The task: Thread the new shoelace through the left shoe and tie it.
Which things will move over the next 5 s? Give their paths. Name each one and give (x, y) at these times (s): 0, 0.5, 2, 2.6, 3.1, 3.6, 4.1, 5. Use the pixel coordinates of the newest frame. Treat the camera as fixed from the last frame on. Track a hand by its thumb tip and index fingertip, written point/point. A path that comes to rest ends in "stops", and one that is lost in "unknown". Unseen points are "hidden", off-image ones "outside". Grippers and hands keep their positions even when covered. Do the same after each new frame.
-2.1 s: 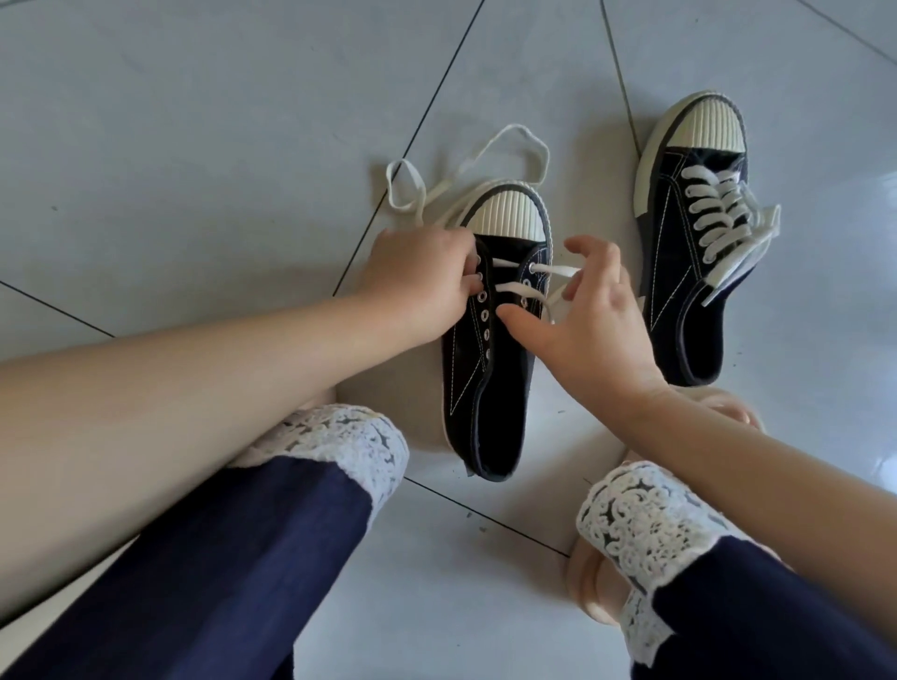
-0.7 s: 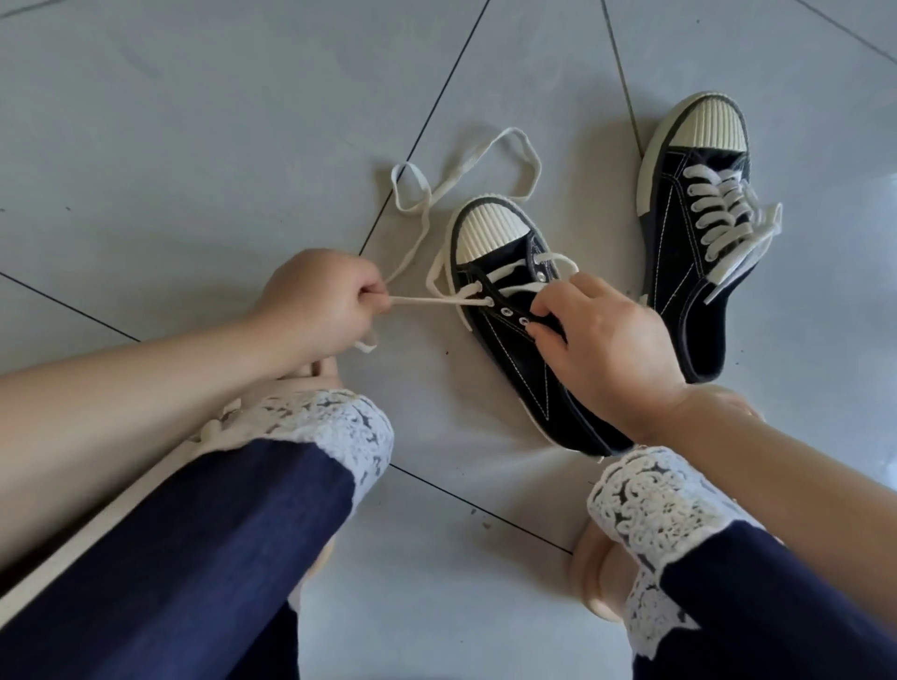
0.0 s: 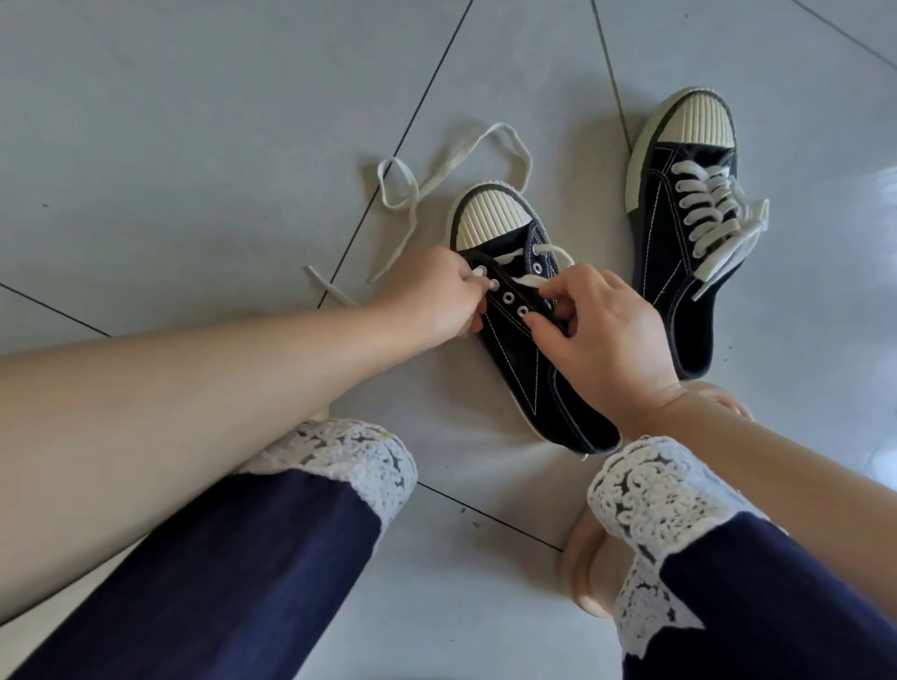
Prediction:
black canvas sneaker: (527, 320) (542, 317) (554, 316) (554, 316) (554, 316) (561, 322) (550, 335) (525, 339)
white shoelace: (455, 245) (443, 296) (453, 319) (500, 304) (468, 349) (469, 365) (448, 379) (546, 274)
left hand: (484, 269)/(476, 322) (400, 304)/(386, 330) (472, 162)/(500, 181) (486, 308)/(486, 355) (554, 294)/(568, 261) (546, 269)/(556, 289) (522, 283)/(530, 306) (527, 276)/(514, 307)
right hand: (530, 308)/(544, 289) (553, 302)/(567, 295) (472, 422)/(459, 435) (594, 235)/(568, 233) (534, 254)/(533, 260) (583, 284)/(559, 264) (573, 316)/(548, 288) (541, 300)/(552, 292)

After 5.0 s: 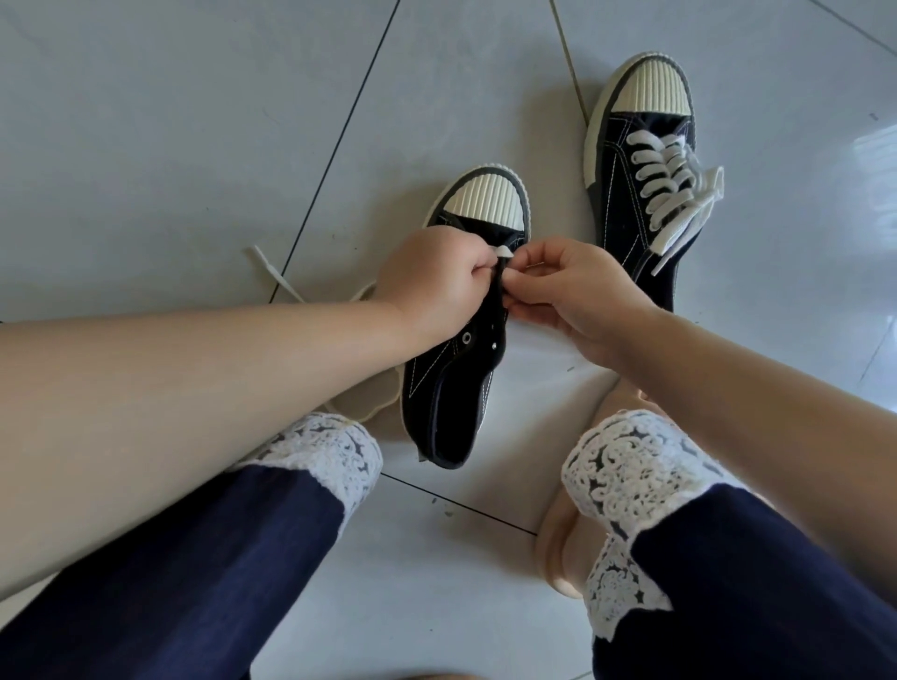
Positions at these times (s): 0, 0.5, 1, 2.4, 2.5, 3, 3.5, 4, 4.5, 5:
black canvas sneaker: (469, 322) (462, 322) (458, 324) (453, 316) (453, 316) (454, 314) (464, 305) (457, 308) (449, 310) (428, 311)
white shoelace: (502, 255) (481, 265) (559, 242) (506, 262) (503, 262) (576, 232) (609, 206) (530, 241) (464, 255) (442, 249)
left hand: (483, 258)/(470, 291) (521, 289)/(506, 237) (501, 288)/(501, 243) (487, 307)/(479, 236) (487, 308)/(480, 234) (485, 309)/(480, 243) (490, 308)/(489, 231) (450, 288)/(415, 235) (449, 289)/(444, 277) (408, 298)/(430, 273)
right hand: (499, 283)/(508, 273) (502, 261)/(507, 271) (884, 45)/(892, 56) (476, 258)/(503, 256) (480, 264)/(506, 276) (584, 214)/(607, 246) (662, 172)/(710, 197) (514, 268)/(562, 214) (490, 251)/(459, 242) (449, 260)/(439, 259)

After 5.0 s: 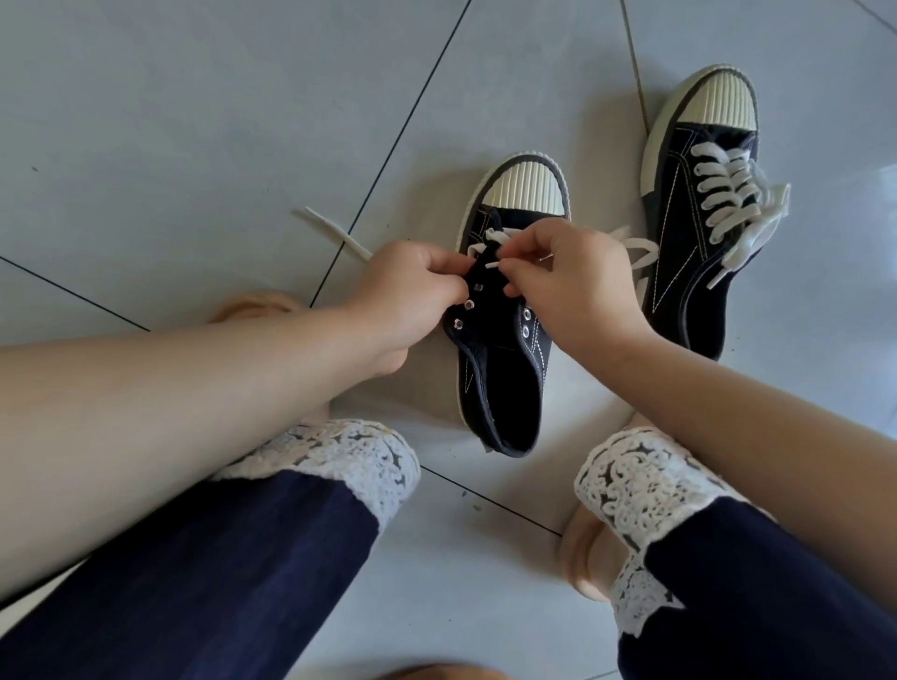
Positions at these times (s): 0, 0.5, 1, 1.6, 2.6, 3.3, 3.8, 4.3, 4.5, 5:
black canvas sneaker: (505, 306) (503, 306) (503, 307) (502, 307) (498, 308) (501, 317) (531, 289) (523, 287) (530, 283) (534, 283)
white shoelace: (502, 245) (502, 244) (501, 245) (496, 241) (450, 268) (505, 264) (504, 255) (492, 264) (476, 230) (515, 250)
left hand: (461, 292)/(488, 269) (465, 293)/(487, 270) (466, 295)/(488, 269) (468, 298)/(492, 264) (349, 244)/(359, 254) (462, 227)/(480, 241) (508, 226)/(490, 247) (491, 257)/(483, 286) (431, 235)/(418, 256) (524, 226)/(494, 237)
right hand: (507, 258)/(499, 255) (505, 261)/(501, 260) (504, 267)/(498, 264) (492, 273)/(493, 261) (487, 286)/(475, 251) (498, 310)/(531, 298) (536, 280)/(566, 275) (526, 282)/(556, 278) (536, 272)/(564, 270) (537, 275)/(566, 269)

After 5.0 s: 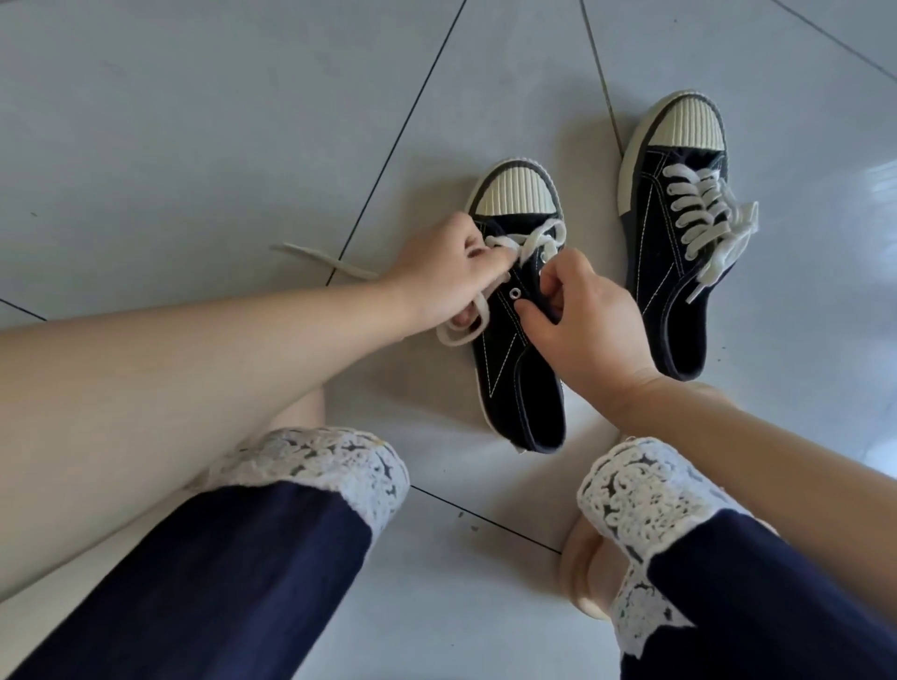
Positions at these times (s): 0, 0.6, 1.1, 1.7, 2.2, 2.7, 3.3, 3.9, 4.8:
black canvas sneaker: (516, 306) (515, 303) (492, 314) (492, 320) (494, 319) (500, 320) (504, 319) (503, 319) (490, 318)
white shoelace: (498, 273) (481, 276) (459, 292) (462, 276) (522, 273) (462, 306) (498, 282) (507, 273) (498, 269)
left hand: (505, 250)/(477, 262) (458, 271)/(454, 294) (452, 246)/(453, 292) (444, 202)/(454, 195) (520, 333)/(513, 357) (464, 231)/(482, 239) (497, 282)/(487, 293) (498, 276)/(490, 283) (486, 279)/(492, 287)
right hand: (521, 296)/(548, 290) (519, 295)/(548, 293) (496, 306)/(526, 298) (489, 320)/(527, 308) (546, 235)/(499, 244) (503, 296)/(504, 312) (544, 305)/(510, 277) (536, 326)/(503, 293) (510, 297)/(519, 288)

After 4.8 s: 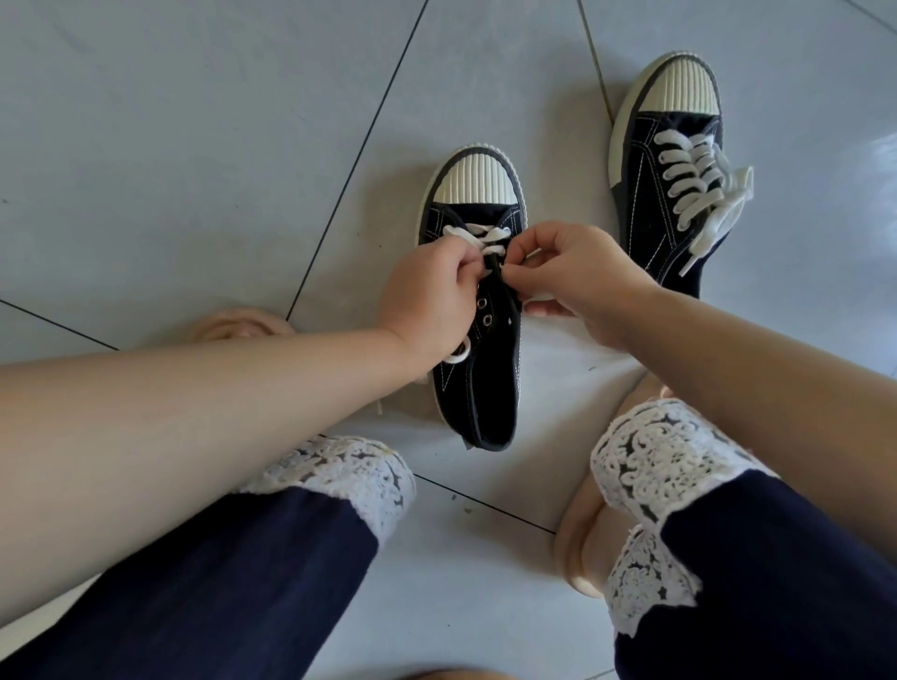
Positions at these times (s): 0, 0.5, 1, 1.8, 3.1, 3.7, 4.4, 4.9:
black canvas sneaker: (476, 297) (478, 296) (478, 296) (494, 306) (475, 313) stops
white shoelace: (484, 245) (514, 257) (518, 263) (534, 267) (548, 287) (493, 272) (487, 267) (482, 264)
left hand: (472, 257)/(479, 265) (519, 278)/(508, 233) (510, 283)/(502, 244) (521, 304)/(510, 241) (438, 316)/(474, 286) (438, 315)/(465, 289) (432, 320)/(463, 294) (432, 322)/(462, 293)
right hand: (497, 274)/(506, 265) (567, 225)/(571, 219) (533, 231)/(540, 246) (546, 238)/(578, 272) (700, 68)/(685, 73) (489, 294)/(486, 285) (481, 291)/(482, 295) (478, 296)/(485, 300)

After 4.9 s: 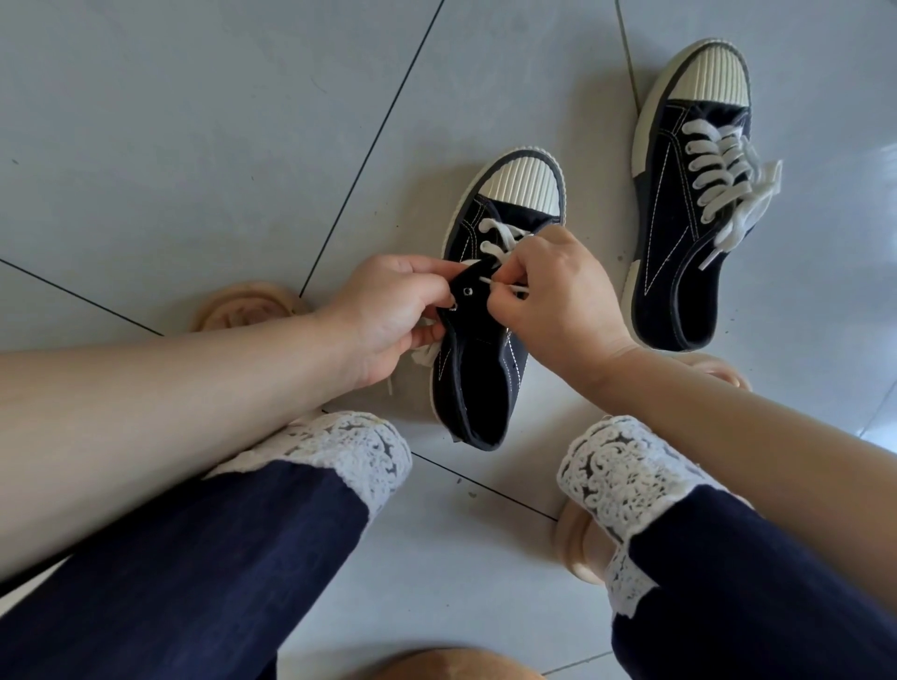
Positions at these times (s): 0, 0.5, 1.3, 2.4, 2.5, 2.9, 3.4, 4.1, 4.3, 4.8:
black canvas sneaker: (491, 300) (493, 299) (492, 297) (462, 271) (470, 262) (501, 255) (526, 253) stops
white shoelace: (502, 248) (492, 250) (491, 259) (448, 246) (460, 231) (470, 240) (493, 250) (483, 266) (486, 271) (469, 289)
left hand: (448, 305)/(481, 276) (465, 282)/(475, 277) (462, 259)/(470, 261) (432, 259)/(435, 249) (442, 243)/(445, 234) (420, 231)/(423, 233) (470, 239)/(485, 239) (413, 297)/(394, 327) (453, 339)/(435, 361) (389, 337)/(386, 316)
right hand: (496, 281)/(504, 285) (490, 278)/(494, 270) (474, 303)/(488, 250) (476, 313)/(501, 269) (471, 293)/(509, 263) (520, 263)/(548, 280) (539, 269)/(575, 292) (543, 266)/(572, 289) (539, 270)/(576, 291) (535, 273)/(574, 291)

